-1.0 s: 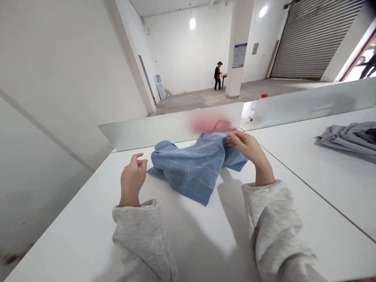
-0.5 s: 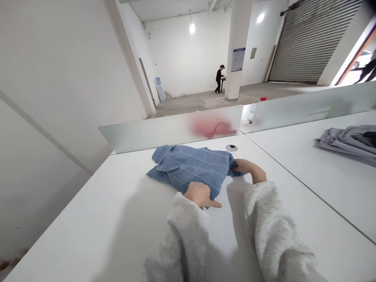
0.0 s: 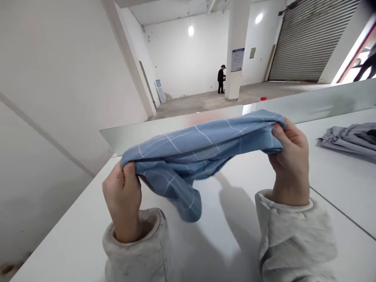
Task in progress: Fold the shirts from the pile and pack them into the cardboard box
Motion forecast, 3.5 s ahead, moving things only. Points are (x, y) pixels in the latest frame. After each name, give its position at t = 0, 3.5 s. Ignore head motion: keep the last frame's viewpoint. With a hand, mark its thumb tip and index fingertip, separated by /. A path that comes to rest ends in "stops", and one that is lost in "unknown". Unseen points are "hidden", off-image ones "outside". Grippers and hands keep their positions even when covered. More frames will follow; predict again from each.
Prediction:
blue checked shirt: (197, 153) (195, 180)
left hand: (132, 159)/(141, 176) (205, 185)/(203, 179)
right hand: (268, 124)/(261, 124) (221, 167)/(216, 161)

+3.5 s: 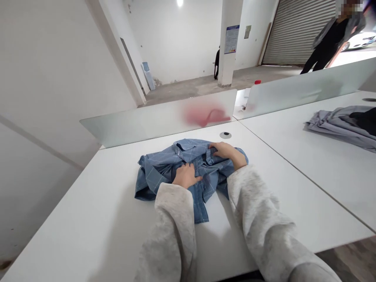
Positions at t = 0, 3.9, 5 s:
blue checked shirt: (188, 168) (178, 181) (201, 196)
left hand: (198, 173)/(196, 167) (97, 160)/(97, 160) unknown
right hand: (214, 154)/(209, 149) (199, 167)/(190, 160) (291, 212)/(285, 215)

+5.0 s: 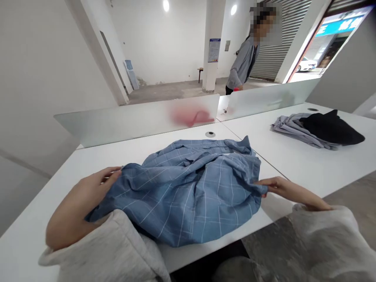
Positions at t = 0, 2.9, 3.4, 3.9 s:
blue checked shirt: (191, 188) (199, 221) (192, 217) (198, 212)
right hand: (262, 190)/(258, 194) (206, 157)/(200, 149) (182, 193)/(175, 179) (173, 188)/(172, 188)

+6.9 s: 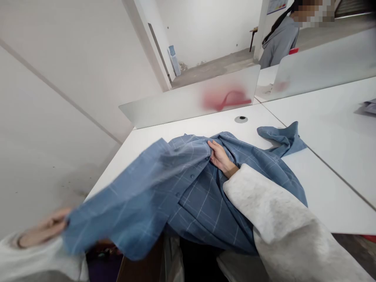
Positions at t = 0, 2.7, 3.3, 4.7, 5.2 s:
blue checked shirt: (197, 192) (204, 193) (210, 190) (218, 186) (217, 185)
right hand: (206, 141)/(208, 143) (201, 194)/(200, 196) (198, 172)/(200, 176) (276, 132)/(266, 125) (371, 125)/outside

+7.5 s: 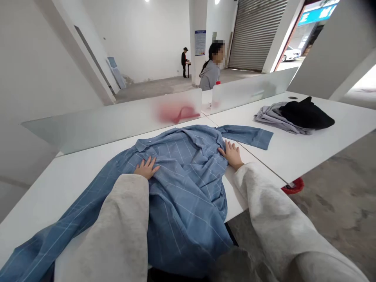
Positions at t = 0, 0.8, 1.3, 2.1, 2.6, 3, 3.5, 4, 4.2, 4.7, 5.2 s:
blue checked shirt: (182, 180) (176, 177) (180, 176) (182, 175) (178, 175) (185, 177) (184, 177) (183, 179) (178, 180) (173, 177) (168, 171)
left hand: (159, 166)/(156, 159) (153, 160)/(152, 154) (154, 160)/(153, 154) (159, 164)/(160, 155) (196, 180)/(198, 172) (195, 180)/(198, 171) (195, 180)/(198, 174) (195, 187)/(199, 191) (192, 172)/(196, 171) (169, 157)/(172, 155) (172, 163)/(166, 155)
right hand: (221, 148)/(224, 144) (221, 156)/(222, 162) unknown

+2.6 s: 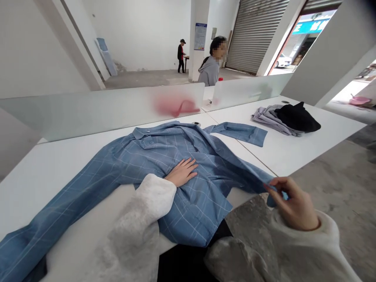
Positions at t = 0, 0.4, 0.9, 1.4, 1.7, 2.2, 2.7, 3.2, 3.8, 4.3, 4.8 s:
blue checked shirt: (179, 168) (186, 171) (185, 170) (183, 172) (178, 173) (174, 170) (167, 165) (162, 164) (163, 165) (161, 161) (163, 159)
left hand: (197, 174)/(199, 166) (196, 173)/(199, 166) (196, 174)/(198, 168) (196, 180)/(201, 185) (195, 165)/(198, 165) (171, 150)/(173, 148) (172, 156)/(166, 148) (176, 159)/(176, 158) stops
right hand: (263, 187)/(264, 185) (238, 206)/(229, 204) (251, 208)/(256, 212) (214, 143)/(215, 147) (204, 143)/(205, 145) (173, 156)/(167, 157) (168, 128)/(172, 130) (163, 132)/(162, 128) (158, 129)/(156, 130) (147, 134)/(147, 137) (149, 128)/(150, 129)

